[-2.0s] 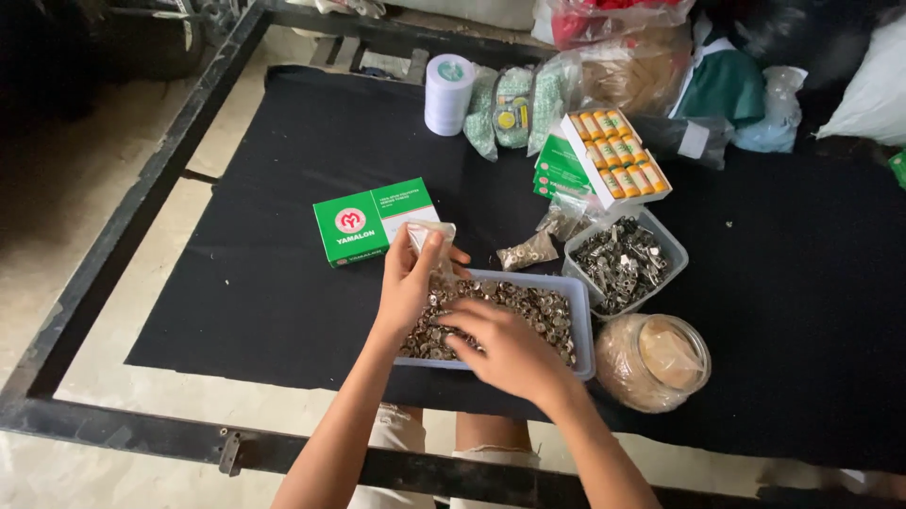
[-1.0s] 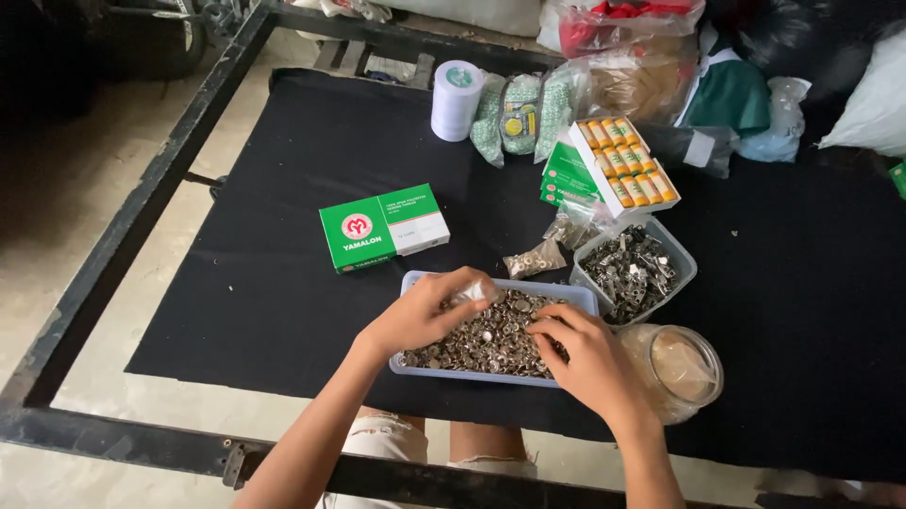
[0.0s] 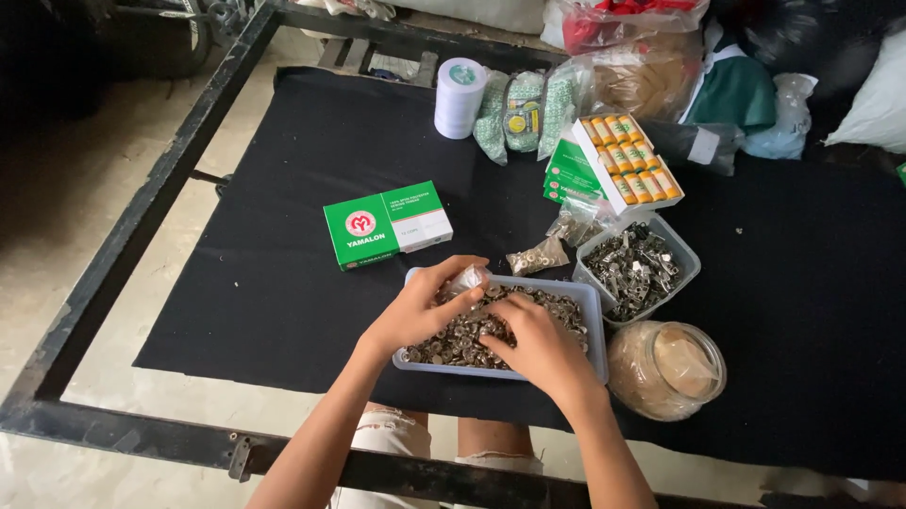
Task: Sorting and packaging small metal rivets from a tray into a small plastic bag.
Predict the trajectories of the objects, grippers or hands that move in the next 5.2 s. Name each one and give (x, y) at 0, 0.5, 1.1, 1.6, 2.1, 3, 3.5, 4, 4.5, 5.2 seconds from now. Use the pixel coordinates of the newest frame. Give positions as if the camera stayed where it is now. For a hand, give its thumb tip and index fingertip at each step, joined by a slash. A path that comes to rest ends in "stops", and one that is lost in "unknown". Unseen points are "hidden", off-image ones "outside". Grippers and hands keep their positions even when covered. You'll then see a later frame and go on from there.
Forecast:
small clear plastic bag: (466, 283) (472, 293) (475, 298) (477, 298) (479, 300) (480, 309) (481, 310) (478, 311) (490, 296) (488, 282)
handful of small metal rivets: hidden (529, 330) hidden hidden hidden hidden hidden (535, 338) (553, 330) (545, 329)
left hand: (479, 289)/(489, 262) (488, 311)/(492, 270) (487, 313)/(494, 282) (491, 320)/(498, 268) (495, 328)/(498, 283) (489, 338)/(494, 292) (493, 341)/(501, 294) (497, 335)/(505, 283) (486, 315)/(488, 300) (475, 297)/(467, 308)
right hand: (488, 338)/(490, 314) (507, 324)/(494, 300) (498, 346)/(501, 331) (513, 321)/(513, 309) (511, 326)/(503, 320) (513, 322)/(506, 314) (518, 307)/(512, 299) (507, 317)/(496, 296) (522, 301)/(524, 286) (497, 317)/(497, 296)

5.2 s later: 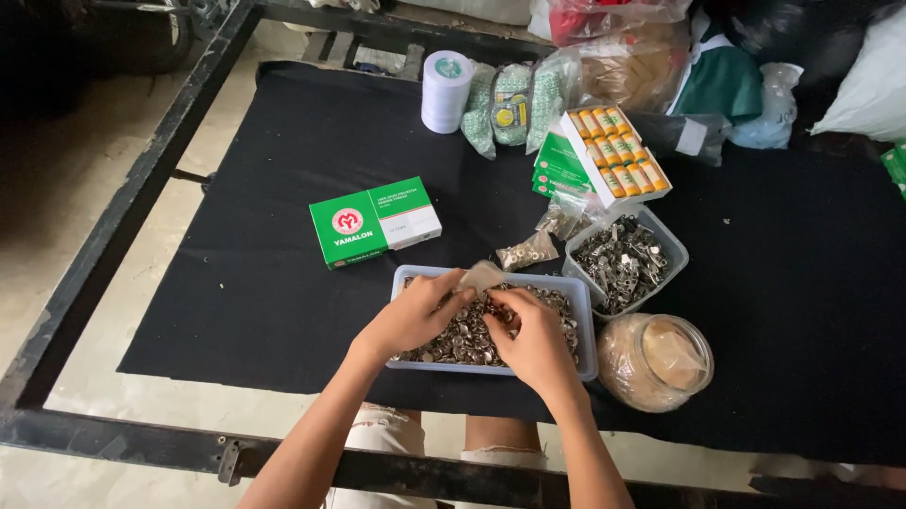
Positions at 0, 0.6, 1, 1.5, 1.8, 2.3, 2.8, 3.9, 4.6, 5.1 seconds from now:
small clear plastic bag: (477, 279) (472, 274) (466, 285) (461, 289) (459, 286) (468, 300) (467, 294) (457, 288) (458, 298) (463, 299)
left hand: (465, 294)/(456, 305) (466, 285)/(462, 299) (482, 326)/(467, 297) (483, 313)/(474, 310) (476, 312)/(471, 306) (474, 293)/(492, 290) (477, 293)/(488, 279) (453, 267)/(472, 282) (466, 313)/(470, 295) (467, 314)/(481, 291)
right hand: (487, 314)/(487, 292) (496, 310)/(491, 294) (489, 318)/(487, 300) (486, 319)/(481, 303) (489, 316)/(488, 303) (510, 299)/(511, 296) (510, 298)/(506, 293) (488, 318)/(480, 300) (509, 310)/(499, 287) (494, 317)/(482, 301)

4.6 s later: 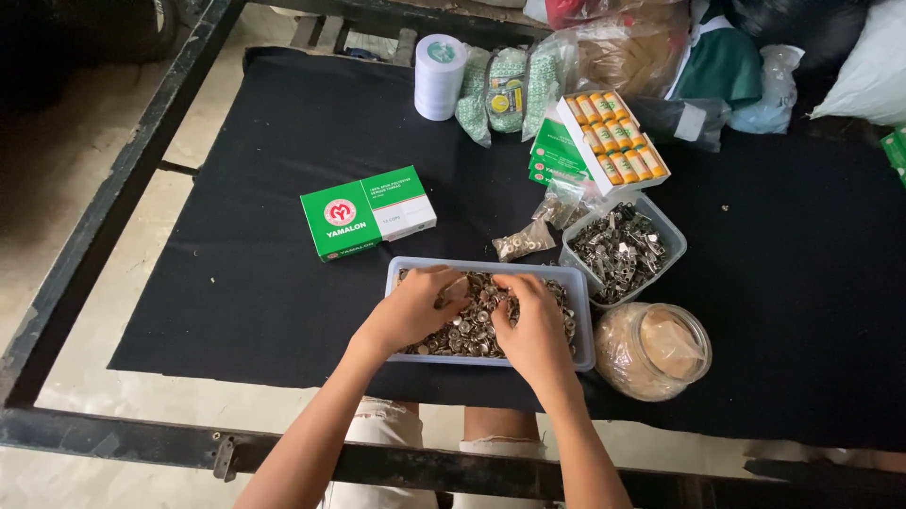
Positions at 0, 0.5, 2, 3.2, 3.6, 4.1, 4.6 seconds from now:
small clear plastic bag: (453, 290) (458, 290) (453, 297) (458, 297) (452, 299) (469, 267) (471, 280)
left hand: (461, 305)/(465, 286) (462, 306)/(477, 282) (477, 310)/(480, 300) (479, 312)/(484, 290) (481, 323)/(485, 279) (459, 284)/(466, 264) (465, 291)/(461, 295)
right hand: (505, 301)/(494, 278) (490, 308)/(477, 292) (480, 309)/(486, 289) (493, 299)/(501, 284) (482, 311)/(470, 296) (496, 298)/(500, 280) (482, 309)/(482, 285)

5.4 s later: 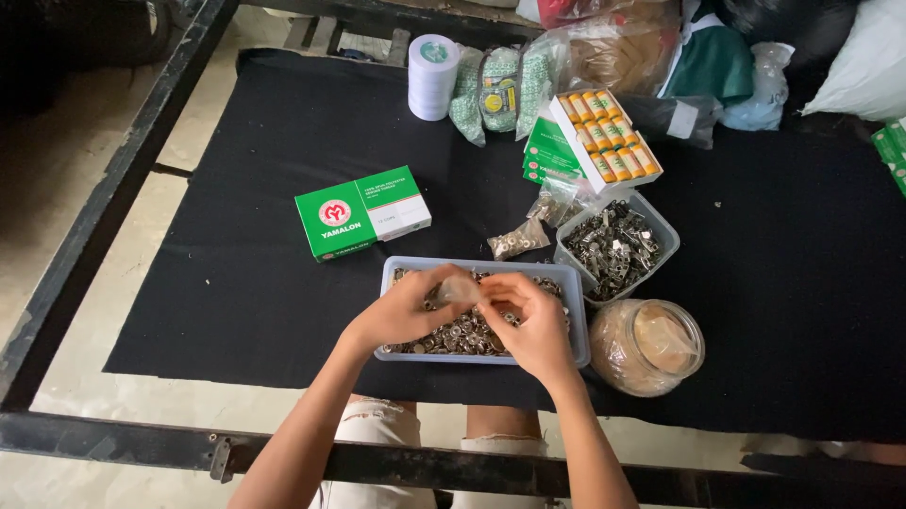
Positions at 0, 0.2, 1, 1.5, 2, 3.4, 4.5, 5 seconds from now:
small clear plastic bag: (456, 291) (454, 288) (452, 293) (451, 290) (450, 288) (439, 278) (455, 296) (470, 277)
left hand: (463, 308)/(473, 293) (464, 306)/(466, 297) (465, 319)/(462, 318) (463, 308)/(468, 310) (457, 312)/(455, 316) (463, 293)/(463, 295) (479, 311)/(477, 289) (470, 313)/(462, 287)
right hand: (478, 308)/(479, 280) (476, 314)/(475, 287) (471, 314)/(474, 292) (475, 310)/(474, 295) (469, 311)/(468, 299) (482, 300)/(470, 286) (481, 301)/(483, 300) (511, 280)/(505, 269)

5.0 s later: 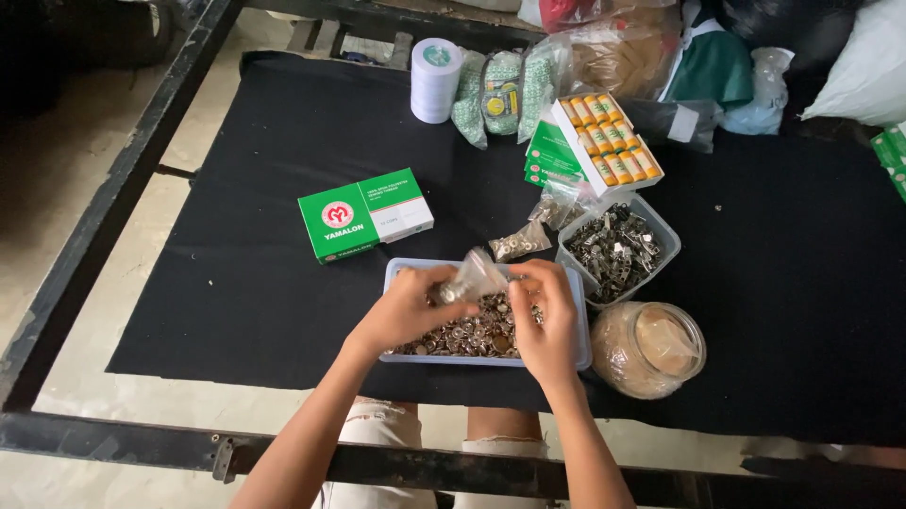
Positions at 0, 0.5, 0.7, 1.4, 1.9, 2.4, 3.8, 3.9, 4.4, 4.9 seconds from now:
small clear plastic bag: (473, 279) (440, 260) (446, 262) (455, 273) (449, 277) (454, 286) (470, 323) (469, 329) (461, 296) (460, 295)
handful of small metal rivets: (537, 314) hidden hidden hidden hidden hidden (546, 341) (535, 341) (538, 333) hidden
left hand: (473, 315)/(465, 289) (464, 280)/(441, 274) (464, 291)/(449, 265) (453, 291)/(451, 269) (446, 288)/(440, 269) (447, 291)/(454, 274) (490, 350)/(486, 308) (493, 350)/(495, 315) (462, 298)/(471, 282) (444, 291)/(457, 275)
right hand: (514, 282)/(508, 271) (500, 301)/(487, 287) (520, 306)/(497, 287) (505, 338)/(476, 307) (507, 323)/(505, 300) (511, 329)/(507, 312) (505, 322)/(504, 317) (499, 324)/(494, 317) (513, 318)/(506, 298) (495, 320)/(493, 305)

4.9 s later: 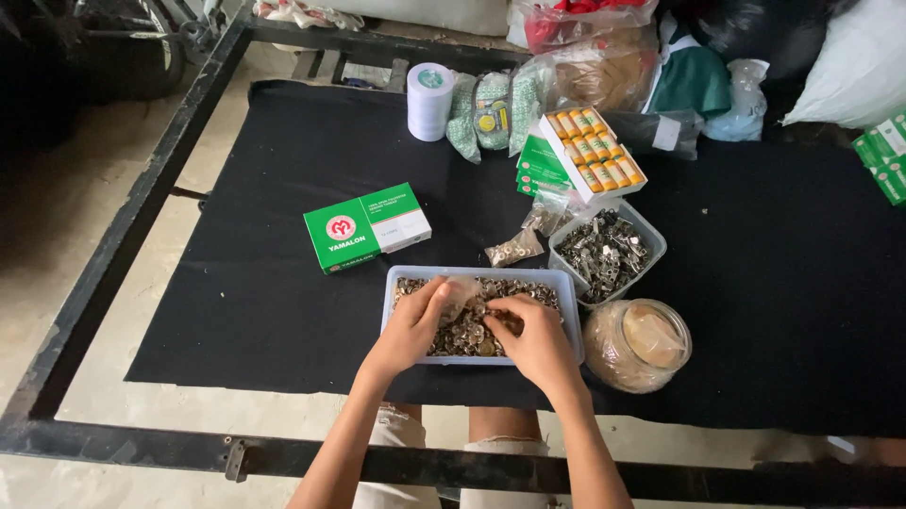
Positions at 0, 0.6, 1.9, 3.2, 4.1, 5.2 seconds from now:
left hand: (442, 291)/(454, 278) (470, 305)/(455, 276) (474, 334)/(455, 281) (472, 323)/(475, 301) (474, 319)/(477, 302) (450, 291)/(460, 281)
right hand: (489, 316)/(488, 303) (507, 317)/(497, 289) (492, 325)/(490, 300) (499, 322)/(488, 305) (501, 319)/(498, 300) (507, 304)/(504, 293)

